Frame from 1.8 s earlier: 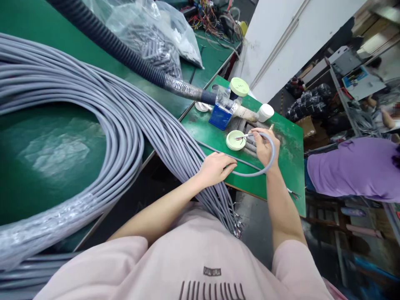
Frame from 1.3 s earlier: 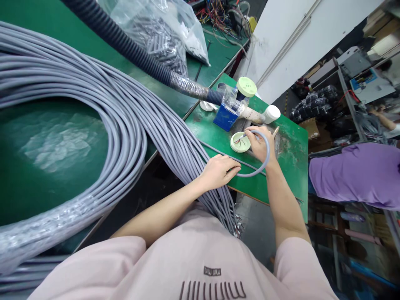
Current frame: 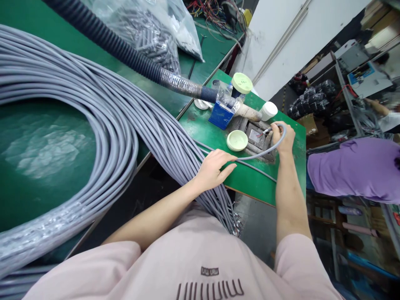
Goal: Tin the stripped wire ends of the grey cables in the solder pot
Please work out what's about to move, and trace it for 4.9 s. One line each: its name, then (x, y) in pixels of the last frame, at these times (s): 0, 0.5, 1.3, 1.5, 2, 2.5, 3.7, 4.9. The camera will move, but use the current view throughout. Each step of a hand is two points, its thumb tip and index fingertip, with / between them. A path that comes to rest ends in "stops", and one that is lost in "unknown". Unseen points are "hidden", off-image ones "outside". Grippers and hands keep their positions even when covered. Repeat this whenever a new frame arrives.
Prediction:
grey cable with stripped wire ends: (275, 148) (271, 147) (252, 217) (256, 222) (255, 223) (251, 213) (244, 204) (245, 202)
left hand: (235, 167)/(238, 161) (234, 167)/(238, 161) (257, 202)/(255, 208) (259, 208)/(256, 216) (263, 211)/(256, 219) (260, 200)/(251, 213) (250, 189)/(249, 198) (246, 182)/(238, 190)
right hand: (274, 124)/(270, 125) (271, 125)/(268, 127) (252, 226)/(243, 228) (256, 231)/(254, 230) (252, 221)/(242, 227) (250, 214)/(241, 222) (244, 206)/(235, 213) (243, 205)/(236, 212)

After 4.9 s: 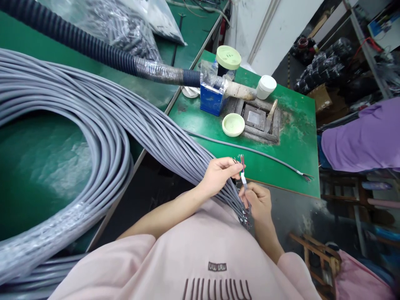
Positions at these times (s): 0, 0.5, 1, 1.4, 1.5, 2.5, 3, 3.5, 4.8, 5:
grey cable with stripped wire ends: (245, 186) (274, 201) (260, 217) stops
grey cable with stripped wire ends: (262, 154) (262, 154) (267, 170) (294, 168) (299, 163) (293, 98) (281, 73) (303, 156) (258, 178) (258, 178)
small wooden stick: (271, 113) (271, 113) (271, 113) (271, 113) (271, 113) (271, 113) (257, 107) (272, 114) stops
left hand: (243, 165)/(237, 175) (242, 159)/(244, 151) (242, 160)/(240, 158) (243, 158)/(241, 156) (242, 157)/(241, 155) (231, 147)/(229, 147) (230, 146)/(228, 146) (236, 160)/(237, 160) (257, 174)/(254, 173) (253, 162)/(252, 163)
right hand: (245, 190)/(239, 197) (280, 199)/(277, 208) (246, 197)/(239, 191) (269, 179)/(267, 175) (267, 176)/(264, 174) (270, 133)/(270, 136) (260, 111)/(259, 113) (312, 157)/(298, 136) (256, 182)/(248, 189) (257, 179)/(249, 186)

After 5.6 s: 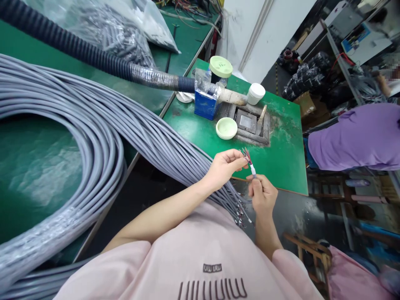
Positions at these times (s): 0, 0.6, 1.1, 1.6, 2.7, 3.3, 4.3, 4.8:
grey cable with stripped wire ends: (255, 177) (264, 158) (253, 161) (253, 161) (271, 181) (246, 189) (242, 187) (247, 186)
left hand: (250, 159)/(245, 162) (254, 178)/(257, 173) (247, 180)/(252, 174) (247, 178)/(253, 171) (247, 181)/(245, 181) (244, 176)/(244, 174) (243, 173)/(242, 175) (243, 169)/(240, 172)
right hand: (254, 179)/(246, 180) (299, 149)/(297, 145) (282, 196)/(278, 193) (273, 183)/(272, 175) (298, 177)/(294, 166) (244, 192)/(238, 195) (239, 188)/(234, 189) (244, 181)/(239, 181)

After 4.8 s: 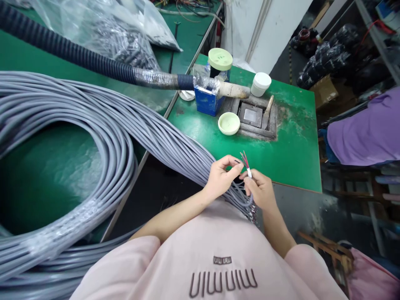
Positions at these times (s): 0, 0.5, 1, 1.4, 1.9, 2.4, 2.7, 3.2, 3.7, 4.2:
grey cable with stripped wire ends: (251, 182) (252, 190) (253, 187) (260, 163) (259, 158) (266, 156) (270, 151) (268, 149) (269, 151) (259, 157)
left hand: (244, 165)/(241, 168) (246, 163)/(244, 168) (239, 154)/(237, 159) (230, 153)/(229, 155) (231, 157)/(232, 157) stops
right hand: (245, 177)/(241, 177) (249, 165)/(246, 164) (242, 152)/(241, 156) (237, 121)/(238, 126) (231, 121)/(234, 125) (242, 114)/(245, 119) (259, 112)/(263, 117) (260, 114)/(262, 118) (256, 110)/(260, 116) (232, 120)/(235, 125)

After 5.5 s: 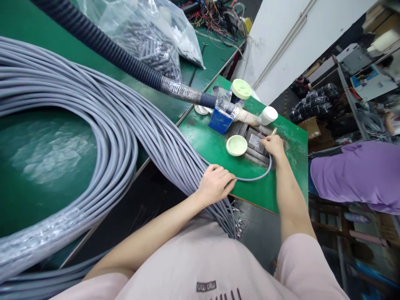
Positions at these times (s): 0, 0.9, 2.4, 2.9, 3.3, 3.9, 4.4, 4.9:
grey cable with stripped wire ends: (263, 176) (264, 216) (257, 215) (251, 215) (249, 219) (244, 221) (248, 221) (249, 219)
left hand: (234, 180)/(234, 179) (250, 174)/(247, 170) (262, 200)/(261, 200) (255, 199)/(257, 198) (254, 206)/(256, 206) (249, 204)/(251, 204) (253, 203)/(253, 206) (252, 203)/(252, 202)
right hand: (262, 141)/(263, 145) (250, 173)/(249, 182) (260, 181)/(260, 182) (265, 181)/(262, 179) (265, 173)/(263, 175) (246, 181)/(243, 178) (254, 173)/(251, 185) (246, 177)/(248, 183)

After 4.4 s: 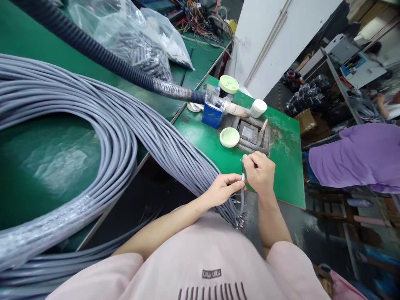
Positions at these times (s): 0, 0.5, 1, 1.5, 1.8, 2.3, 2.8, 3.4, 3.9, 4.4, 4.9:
grey cable with stripped wire ends: (242, 198) (243, 198) (241, 198) (233, 190) (238, 189) (267, 164) (262, 168) (259, 179) (259, 170) (252, 157) (250, 170)
left hand: (246, 183)/(247, 186) (245, 182)/(247, 184) (243, 184)/(246, 184) (231, 169)/(236, 169) (232, 163)/(236, 164) (218, 156)/(220, 155) (218, 152)/(220, 151) (226, 152)/(227, 151) (216, 145)/(216, 143) (212, 145)/(213, 143) (220, 144)/(220, 143)
right hand: (244, 155)/(243, 167) (238, 160)/(240, 166) (240, 163)/(239, 164) (247, 168)/(243, 164) (233, 179)/(228, 171) (257, 134)/(252, 132) (247, 136)/(243, 136) (243, 147)/(238, 146) (247, 138)/(244, 138) (239, 125)/(237, 127) (234, 137)/(231, 137)

